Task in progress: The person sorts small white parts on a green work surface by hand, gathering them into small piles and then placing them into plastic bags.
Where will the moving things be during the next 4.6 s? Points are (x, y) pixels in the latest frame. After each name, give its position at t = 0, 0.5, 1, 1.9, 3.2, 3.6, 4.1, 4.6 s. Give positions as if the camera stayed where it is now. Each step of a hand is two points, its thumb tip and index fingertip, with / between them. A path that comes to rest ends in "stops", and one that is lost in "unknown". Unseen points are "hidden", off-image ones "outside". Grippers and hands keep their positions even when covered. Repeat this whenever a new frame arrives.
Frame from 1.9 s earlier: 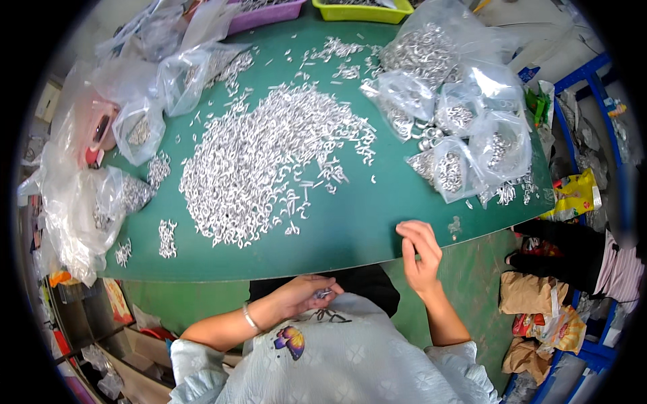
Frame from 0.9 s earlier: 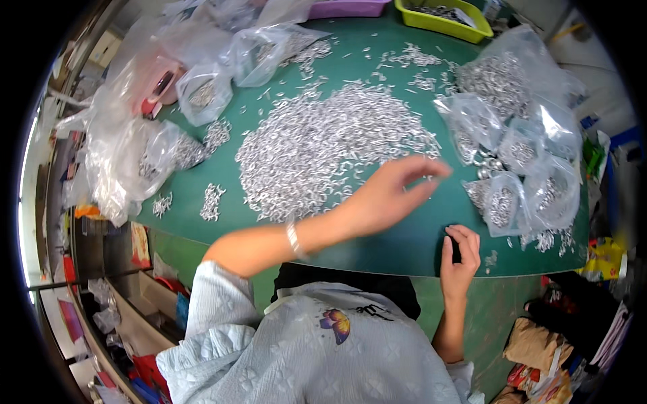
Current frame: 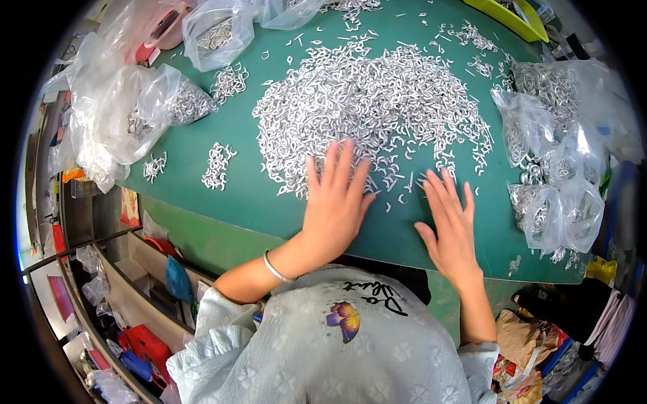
left hand: (360, 195)/(364, 162) (409, 215)/(434, 181) (323, 197)/(331, 171) (377, 226)/(399, 199) (383, 229)/(409, 207) (384, 242)/(409, 220) (392, 249)/(416, 228) (355, 252)/(369, 230)
right hand: (415, 226)/(425, 185) (442, 191)/(438, 163) (413, 193)/(398, 166) (435, 182)/(425, 159) (412, 250)/(422, 218) (417, 250)/(426, 216) (424, 244)/(429, 208) (377, 230)/(368, 190)

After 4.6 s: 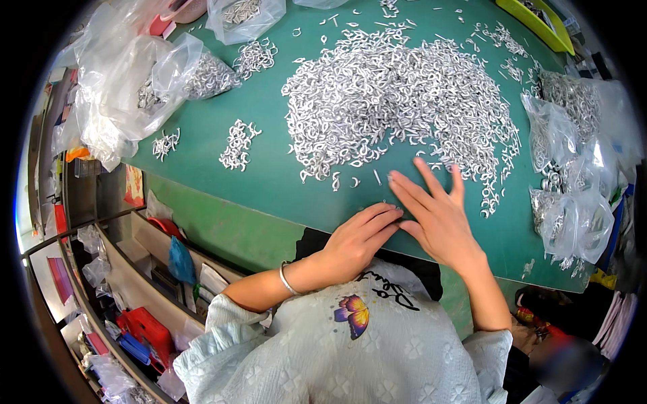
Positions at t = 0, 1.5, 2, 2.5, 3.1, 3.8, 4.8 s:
small white part: hidden (412, 190) (408, 206) (400, 215) (406, 219) (420, 227) (433, 227)
left hand: (379, 244)/(395, 222) (385, 215)/(393, 194) (407, 214)/(412, 199) (397, 222)/(402, 208) (405, 226)/(405, 214) (415, 231)/(421, 219) (415, 230)/(424, 228)
right hand: (402, 223)/(396, 182) (414, 205)/(414, 185) (410, 216)/(414, 202) (405, 220)/(411, 213) (411, 219)/(414, 213) (426, 224)/(430, 221) (430, 230)/(443, 220)

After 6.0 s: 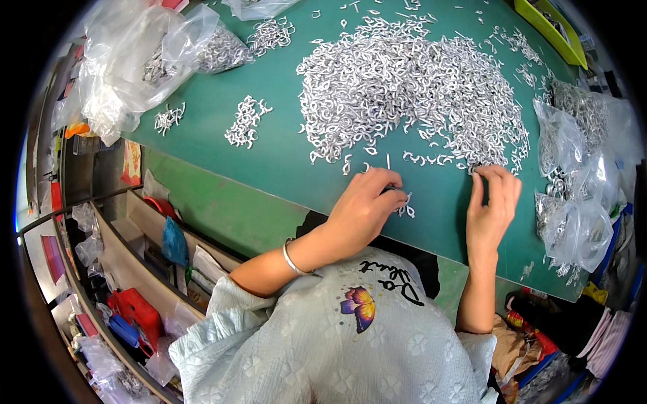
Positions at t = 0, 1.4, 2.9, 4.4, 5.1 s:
small white part: (474, 171) (597, 242) hidden hidden hidden
left hand: (393, 204)/(404, 193) (378, 196)/(386, 179) (358, 157)/(359, 143) (361, 194)/(368, 179) (365, 191)/(378, 157)
right hand: (476, 174)/(481, 170) (594, 249)/(600, 247) (389, 207)/(383, 169) (405, 209)/(412, 168) (394, 191)/(392, 147)

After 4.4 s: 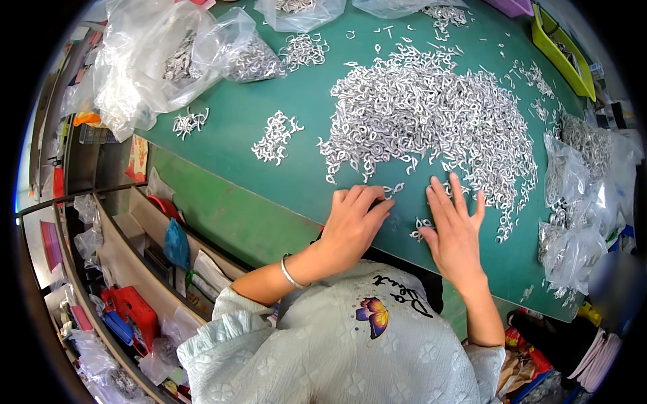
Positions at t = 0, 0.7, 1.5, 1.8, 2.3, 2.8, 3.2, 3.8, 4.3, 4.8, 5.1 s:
few small silvery parts: hidden hidden hidden hidden hidden (380, 186) (378, 202) (374, 204) (379, 209) stops
left hand: (381, 218)/(390, 205) (386, 215)/(402, 185) (380, 237)/(405, 212) (356, 189)/(368, 165) (378, 169)/(383, 156) (372, 193)/(375, 186) (370, 209)/(380, 194) (369, 212)/(376, 201) (373, 216)/(380, 205) (377, 174)/(380, 162) (372, 157)/(376, 151)
right hand: (421, 234)/(431, 196) (413, 217)/(415, 176) (412, 214)/(413, 175) (409, 217)/(405, 180) (412, 200)/(410, 165) (398, 182)/(391, 153) (414, 202)/(407, 178) (418, 192)/(418, 183) (415, 204)/(416, 195) (429, 149)/(432, 130) (427, 132)/(430, 119)

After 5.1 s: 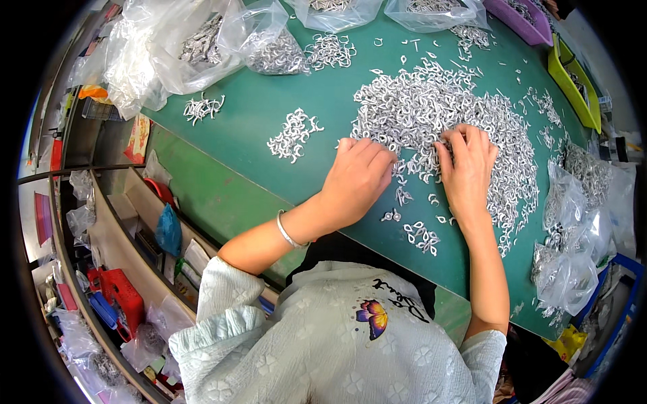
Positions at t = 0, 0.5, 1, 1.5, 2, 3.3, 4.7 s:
few small silvery parts: (391, 215) (391, 215) (392, 218) (388, 223) (372, 220) hidden (358, 246)
left hand: (386, 166)/(393, 160) (337, 60)/(339, 52) (389, 232)/(397, 204) (378, 227)/(386, 216) (363, 224)/(370, 213) (364, 226)/(384, 215) (352, 233)/(367, 240)
right hand: (441, 147)/(446, 135) (451, 145)/(451, 141) (406, 222)/(405, 213) (416, 224)/(415, 209) (406, 210)/(397, 180) (408, 154)/(415, 148) (361, 286)/(347, 263)

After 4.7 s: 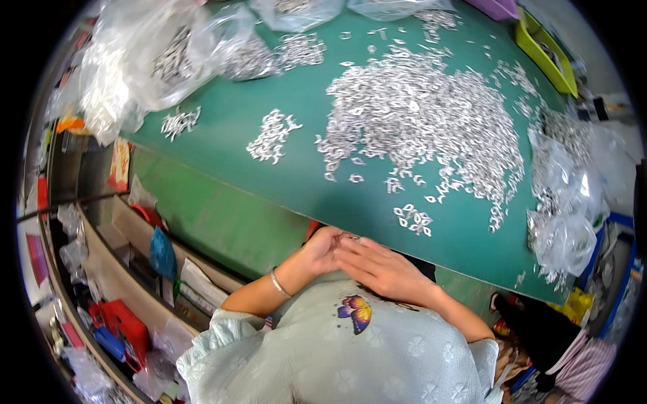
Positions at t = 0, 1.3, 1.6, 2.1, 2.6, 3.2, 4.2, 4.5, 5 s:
small pile of white leaf-shaped parts: (412, 219) (412, 219) (412, 219) (412, 219) (412, 219) (412, 219) (413, 226) (409, 240) (402, 261)
few small silvery parts: (351, 239) (500, 237) (567, 225) hidden hidden hidden hidden hidden hidden
left hand: (344, 227)/(359, 232) (514, 227)/(514, 224) (579, 216)/(572, 217) (538, 172)/(541, 171) (399, 229)/(418, 214) (391, 222)/(411, 202) (385, 224)/(396, 214) (365, 231)/(374, 224) (429, 241)/(446, 267)
right hand: (360, 278)/(343, 256) (506, 255)/(509, 238) (492, 253)/(498, 247) (488, 245)/(491, 237) (436, 247)/(446, 218) (426, 228)/(427, 197) (415, 248)/(418, 215) (400, 257)/(402, 222) (424, 274)/(433, 245)

